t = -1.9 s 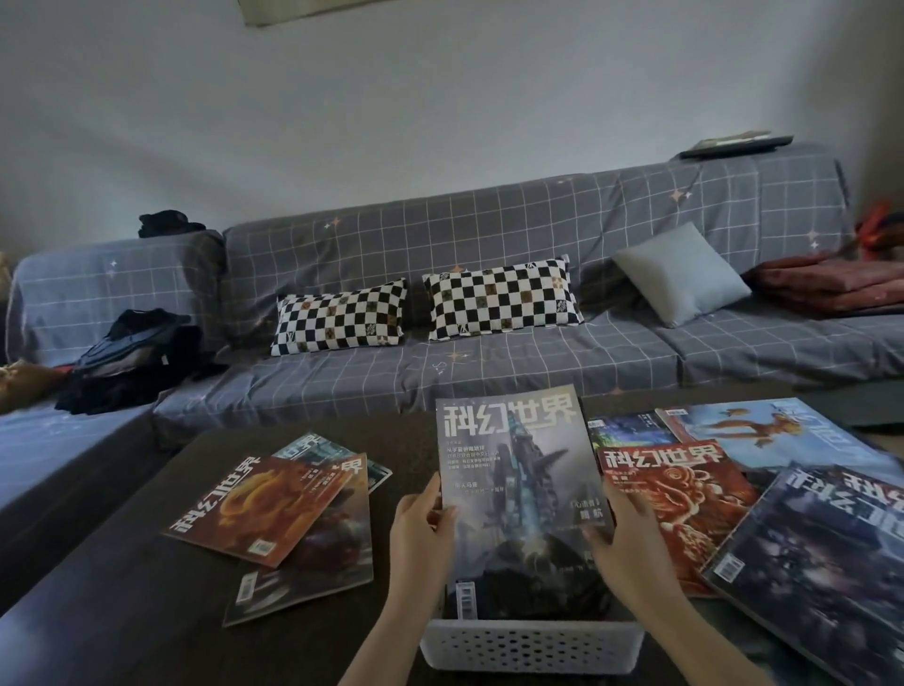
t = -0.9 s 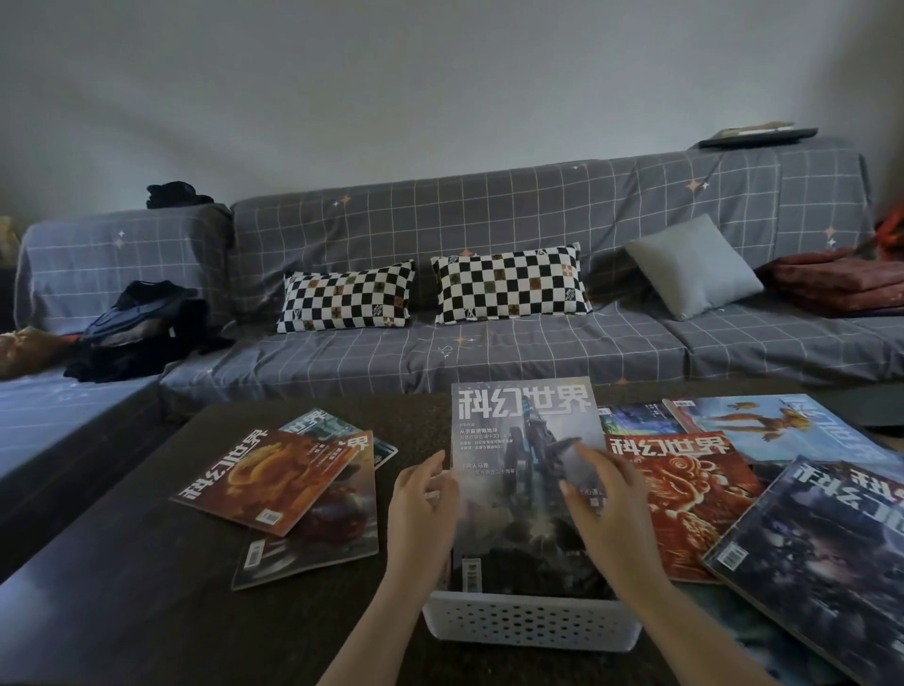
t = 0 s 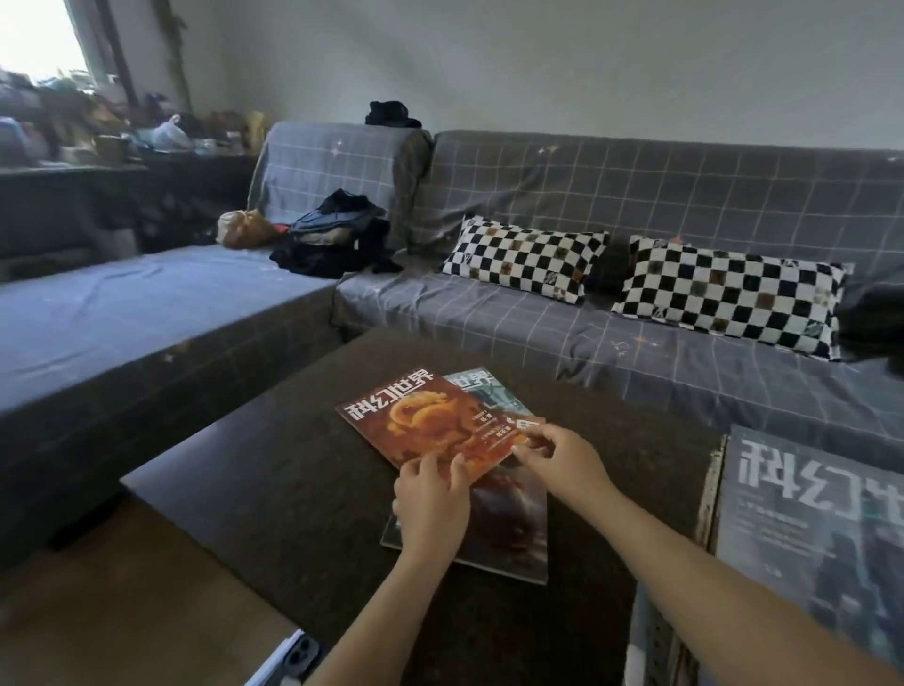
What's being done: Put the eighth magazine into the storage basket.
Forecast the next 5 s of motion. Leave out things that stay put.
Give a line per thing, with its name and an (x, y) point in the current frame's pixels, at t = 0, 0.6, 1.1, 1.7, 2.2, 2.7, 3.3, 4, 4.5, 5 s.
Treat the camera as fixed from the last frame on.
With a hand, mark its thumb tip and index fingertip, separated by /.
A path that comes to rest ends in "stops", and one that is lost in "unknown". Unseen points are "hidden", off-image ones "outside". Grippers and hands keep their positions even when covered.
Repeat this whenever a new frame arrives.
orange magazine with golden dragon cover: (435, 424) (428, 430) (444, 447) (611, 423) (883, 563) (855, 639) (824, 637) (868, 617) (874, 661) (874, 644)
stack of magazines: (703, 523) (703, 523) (703, 523) hidden hidden hidden hidden (853, 432) (863, 464) (864, 461)
left hand: (455, 452)/(438, 454) (420, 444)/(389, 434) (430, 446)/(409, 434) (537, 488)/(507, 415) (729, 589)/(720, 542) (751, 650)/(735, 571) (748, 492)/(710, 475) (772, 497)/(743, 435) (799, 478)/(761, 446) (847, 458)/(756, 403)
right hand: (511, 445)/(519, 427) (489, 431)/(510, 432) (498, 474)/(510, 492) (678, 460)/(682, 460) outside outside outside outside outside outside

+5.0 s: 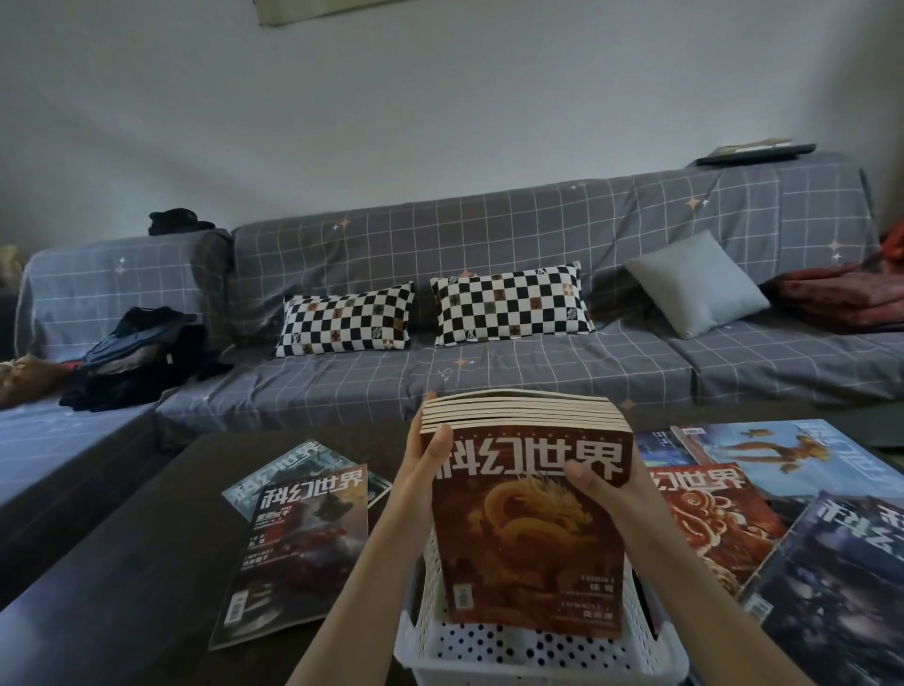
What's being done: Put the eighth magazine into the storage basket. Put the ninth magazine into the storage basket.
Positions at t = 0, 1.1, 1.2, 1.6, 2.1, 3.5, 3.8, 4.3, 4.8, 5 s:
orange magazine with golden dragon cover: (530, 526) (527, 527) (528, 525) (533, 521) (531, 521) (553, 494) stops
brown magazine with dark red sci-fi cover: (298, 552) (298, 552) (298, 552) (298, 552) (298, 552) (298, 552) (298, 549) (227, 559) (264, 534) (384, 508)
stack of magazines: (525, 410) (521, 408) (522, 405) (527, 401) (525, 398) (527, 387) stops
left hand: (455, 421)/(441, 399) (484, 476)/(456, 450) (488, 477)/(459, 450) (491, 470)/(462, 443) (488, 483)/(452, 454) (258, 567)/(267, 557) (257, 563)/(239, 556) (177, 600)/(171, 576) (176, 608)/(177, 562) (304, 573)/(299, 532)
right hand: (566, 480)/(573, 422) (560, 503)/(572, 451) (565, 502)/(571, 456) (559, 496)/(577, 453) (563, 492)/(578, 452) (299, 535)/(321, 528) (315, 542)/(340, 533) (282, 556)/(307, 553) (358, 541)/(380, 495) (462, 531)/(483, 482)

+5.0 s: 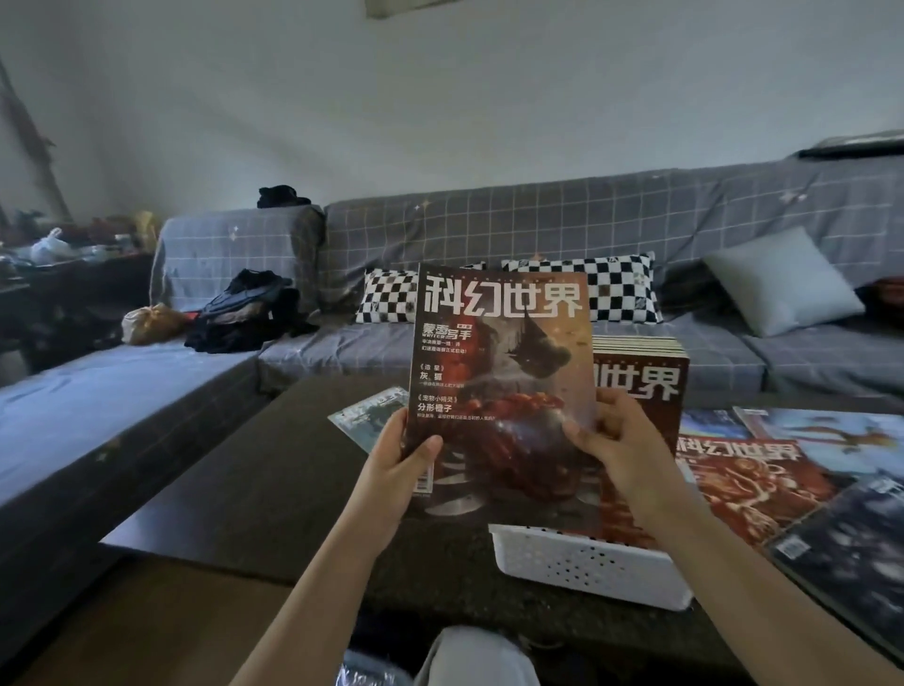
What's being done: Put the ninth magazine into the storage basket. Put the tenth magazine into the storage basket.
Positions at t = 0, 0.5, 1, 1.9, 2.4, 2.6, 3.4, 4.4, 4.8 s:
brown magazine with dark red sci-fi cover: (504, 396) (608, 437) (603, 455) (597, 453) (596, 455) (597, 453) (624, 443) stops
teal magazine with robot cover: (373, 420) (373, 420) (373, 420) (373, 420) (373, 420) (373, 420) (373, 420) (391, 418) (367, 431)
left hand: (441, 437)/(441, 408) (545, 465)/(546, 449) (545, 451)/(551, 434) (524, 437)/(516, 424) (525, 438)/(516, 428) (525, 439)/(512, 428) (413, 418)/(416, 416) (382, 432)/(369, 446) (351, 472)/(351, 465)
right hand: (558, 424)/(575, 396) (665, 470)/(681, 445) (672, 469)/(677, 450) (669, 454)/(685, 433) (671, 455)/(688, 441) (676, 456)/(687, 446) (453, 426)/(451, 424) (423, 422)/(458, 425) (407, 438)/(441, 448)

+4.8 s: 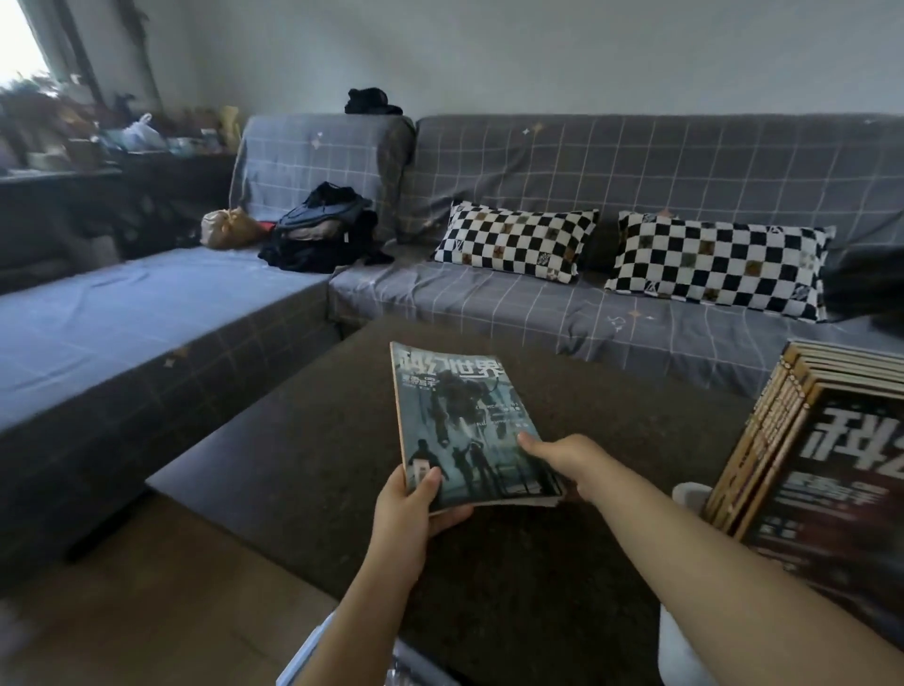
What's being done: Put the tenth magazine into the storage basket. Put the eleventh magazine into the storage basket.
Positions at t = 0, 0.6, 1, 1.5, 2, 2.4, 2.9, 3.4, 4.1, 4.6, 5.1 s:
teal magazine with robot cover: (468, 424) (643, 465) outside outside (892, 577) outside (897, 568) outside (889, 554) stops
left hand: (436, 471)/(434, 458) (539, 589)/(528, 521) (807, 634)/(797, 569) (792, 554)/(794, 527) (779, 534)/(765, 516) (768, 518)/(742, 476) (779, 518)/(734, 463) (798, 547)/(776, 526) outside outside outside
right hand: (511, 435)/(548, 452) (737, 515)/(726, 475) outside outside outside outside outside outside outside outside outside

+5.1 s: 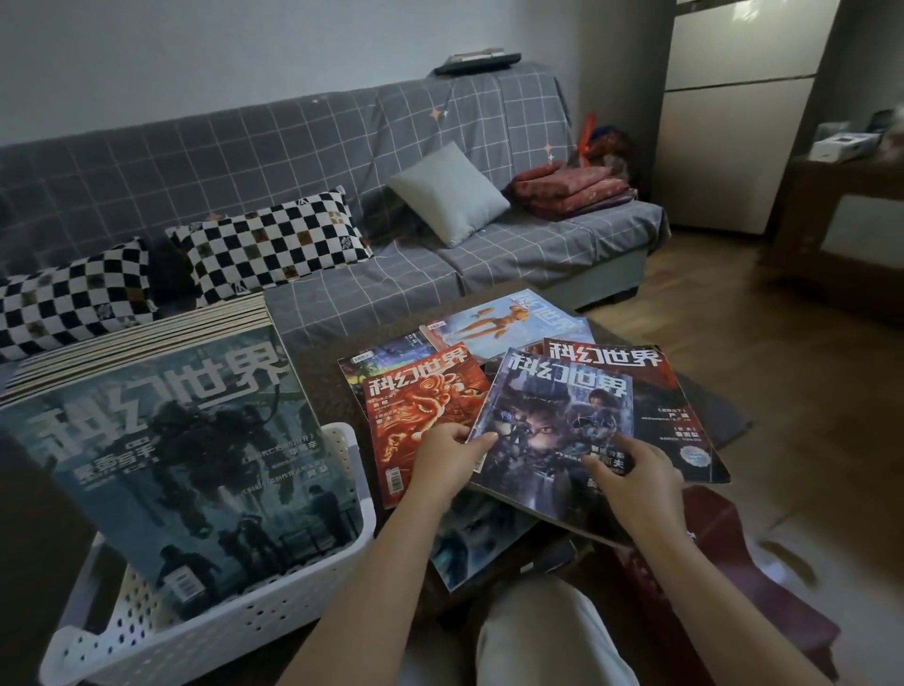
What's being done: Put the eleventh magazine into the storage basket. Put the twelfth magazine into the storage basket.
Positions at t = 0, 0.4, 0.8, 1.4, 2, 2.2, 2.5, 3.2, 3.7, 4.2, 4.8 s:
dark purple magazine: (554, 438) (551, 408) (413, 375) (181, 430) (232, 470) (232, 470) (230, 469) (224, 471) (202, 474) stops
bright red magazine with ornate cover: (424, 414) (424, 414) (424, 414) (424, 414) (424, 414) (424, 414) (424, 414) (424, 414) (424, 414) (424, 414) (454, 397)
left hand: (493, 428)/(485, 438) (463, 422)/(455, 427) (280, 458)/(274, 444) (97, 541)/(97, 526) (136, 545)/(125, 570) (126, 542)/(108, 550) (99, 545)/(91, 526) (119, 548)/(95, 520) (276, 500)/(259, 469) (451, 442)/(415, 419) (447, 443)/(423, 422)
right hand: (586, 453)/(615, 436) (611, 431)/(643, 400) (485, 416)/(500, 378) (265, 437)/(266, 421) (305, 461)/(313, 443) (307, 460)/(320, 438) (308, 456)/(326, 414) (301, 464)/(314, 428) (378, 459)/(390, 420) (488, 437)/(500, 412) (509, 403)/(512, 397)

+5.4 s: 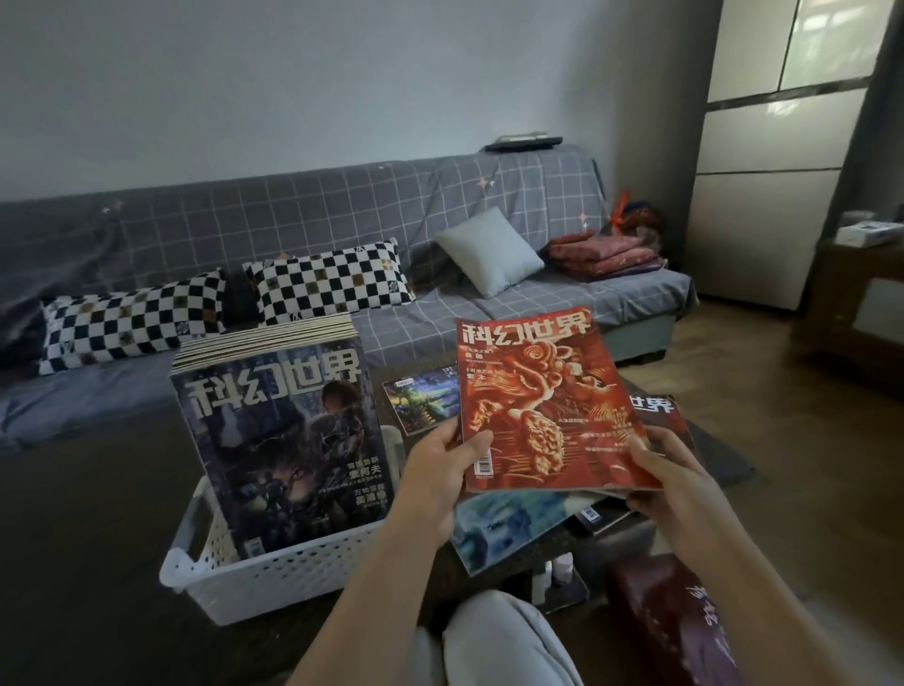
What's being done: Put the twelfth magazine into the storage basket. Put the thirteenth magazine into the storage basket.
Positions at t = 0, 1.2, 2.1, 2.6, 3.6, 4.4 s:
bright red magazine with ornate cover: (547, 400) (295, 424) (294, 451) stops
left hand: (493, 436)/(489, 423) (225, 488)/(220, 469) (208, 474)/(189, 471) (209, 465)/(200, 450) (335, 465)/(339, 465) (572, 445)/(568, 444)
right hand: (625, 441)/(622, 433) (363, 444)/(369, 423) (374, 436)/(386, 420) (342, 427)/(338, 409) (396, 464)/(399, 438) (647, 464)/(661, 451)

